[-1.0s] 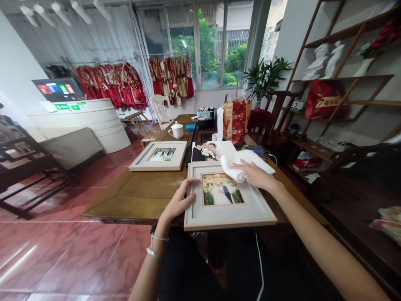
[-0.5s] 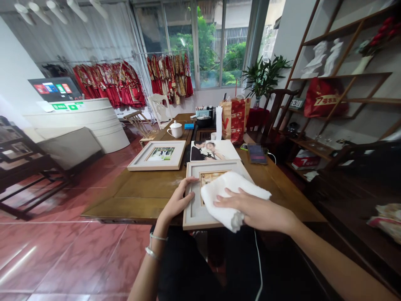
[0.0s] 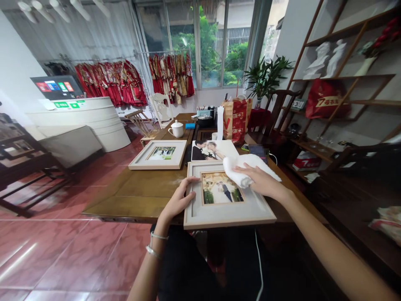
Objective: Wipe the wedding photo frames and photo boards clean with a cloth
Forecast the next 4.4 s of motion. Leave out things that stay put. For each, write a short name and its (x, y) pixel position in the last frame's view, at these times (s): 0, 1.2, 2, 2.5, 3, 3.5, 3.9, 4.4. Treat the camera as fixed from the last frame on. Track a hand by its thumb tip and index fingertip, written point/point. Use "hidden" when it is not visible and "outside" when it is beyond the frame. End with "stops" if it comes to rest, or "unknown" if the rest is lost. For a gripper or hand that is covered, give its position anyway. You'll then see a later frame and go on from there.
white cleaning cloth: (249, 171) (220, 194) (209, 165) (227, 194) (250, 198) (246, 167) (276, 208) (223, 197)
left hand: (194, 193)/(200, 180) (193, 185)/(197, 177) (197, 189)/(194, 189) (196, 188)/(196, 187) (197, 191)/(197, 184) (195, 191)/(196, 184) (196, 190)/(196, 183) (193, 184)/(195, 182)
right hand: (256, 186)/(232, 171) (226, 217)/(198, 196) (207, 176)/(192, 168) (225, 209)/(203, 196) (256, 218)/(223, 205) (247, 184)/(225, 171) (286, 233)/(243, 209) (227, 219)/(197, 202)

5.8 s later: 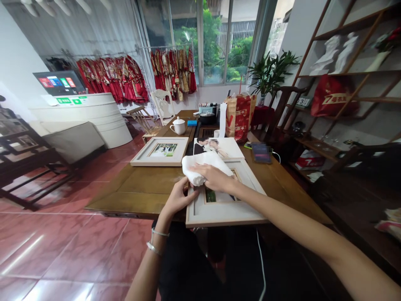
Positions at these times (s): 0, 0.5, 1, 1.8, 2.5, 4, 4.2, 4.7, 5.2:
white cleaning cloth: (205, 166) (228, 190) (233, 163) (257, 177) (254, 205) (231, 171) (230, 197) (250, 166) (249, 205)
right hand: (208, 178)/(189, 171) (236, 205)/(209, 200) (234, 176)/(214, 166) (264, 192)/(237, 185) (267, 224)/(229, 211) (232, 185)/(212, 172) (239, 217)/(207, 201) (253, 179)/(231, 167) (268, 230)/(224, 212)

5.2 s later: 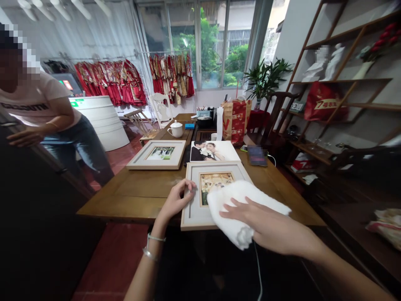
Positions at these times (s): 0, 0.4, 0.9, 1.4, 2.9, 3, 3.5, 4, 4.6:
white cleaning cloth: (244, 208) (253, 176) (236, 215) (256, 201) (227, 183) (241, 181) (217, 188) (257, 198) (262, 190)
wooden frame with golden-toned wedding photo: (222, 191) (222, 191) (222, 191) (222, 191) (222, 192) (223, 191) (223, 191) (221, 191) (191, 199)
left hand: (194, 192)/(191, 192) (194, 192)/(190, 192) (195, 192)/(191, 192) (195, 192)/(191, 192) (194, 189)/(191, 191) (194, 189)/(192, 192) (187, 183)/(187, 183) (194, 191)/(180, 175) (157, 199)/(142, 188)
right hand: (263, 232)/(220, 215) (253, 191)/(234, 175) (252, 240)/(213, 216) (254, 222)/(228, 199) (237, 195)/(212, 191) (248, 194)/(223, 188) (224, 206)/(198, 193) (277, 220)/(243, 207) (266, 234)/(254, 187)

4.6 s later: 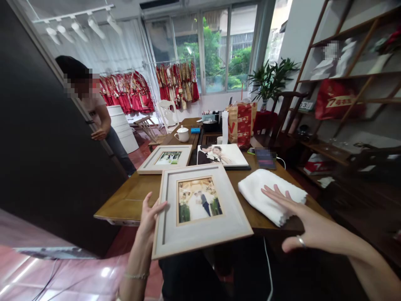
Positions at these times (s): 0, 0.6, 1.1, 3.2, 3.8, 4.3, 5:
white cleaning cloth: (271, 194) (269, 187) (269, 187) (269, 187) (270, 188) (303, 167) (275, 187)
wooden frame with golden-toned wedding photo: (199, 202) (171, 160) (169, 155) stops
white photo board of bride and groom: (221, 156) (221, 156) (221, 156) (221, 151) (203, 166) (214, 203) (233, 197)
left hand: (166, 202)/(152, 191) (152, 159)/(152, 158) (157, 150)/(155, 148) unknown
right hand: (276, 239)/(262, 191) (194, 169)/(193, 173) unknown

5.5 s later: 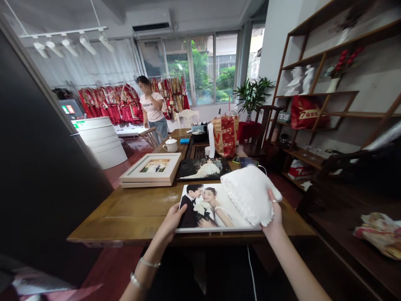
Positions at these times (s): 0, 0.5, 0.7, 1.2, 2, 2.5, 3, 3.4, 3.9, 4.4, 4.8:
white cleaning cloth: (249, 194) (243, 189) (242, 190) (243, 191) (242, 193) (263, 171) (230, 179) (242, 216) (231, 184) (236, 204) (220, 196)
left hand: (191, 204)/(191, 205) (189, 202)/(182, 212) (188, 202)/(184, 207) (190, 202)/(191, 192) (192, 204)/(193, 194) (194, 208)/(195, 195) (194, 209)/(196, 195) (194, 208)/(195, 193) (194, 208)/(195, 193) stops
right hand: (266, 191)/(255, 187) (258, 184)/(247, 182) (256, 184)/(245, 182) (256, 185)/(246, 183) (252, 186)/(244, 183) (262, 171)/(263, 165) (225, 190)/(214, 179) (244, 240)/(216, 215) (217, 197)/(212, 183) (235, 225)/(213, 203) (216, 217)/(200, 197)

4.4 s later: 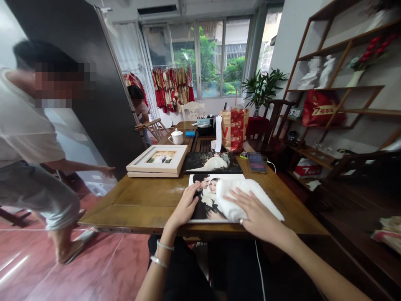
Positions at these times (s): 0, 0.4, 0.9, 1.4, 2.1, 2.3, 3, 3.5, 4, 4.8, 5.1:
white cleaning cloth: (246, 199) (229, 190) (243, 187) (230, 219) (203, 175) (224, 172) (242, 200) (238, 189) (247, 191) (254, 195) (242, 179)
right hand: (247, 219)/(223, 197) (226, 210)/(210, 190) (235, 203)/(222, 186) (232, 244)/(207, 219) (201, 185)/(191, 176) (221, 184)/(213, 175) (250, 222)/(223, 200) (239, 208)/(219, 190) (245, 207)/(229, 189) (249, 210)/(233, 192) (232, 192)/(223, 177)

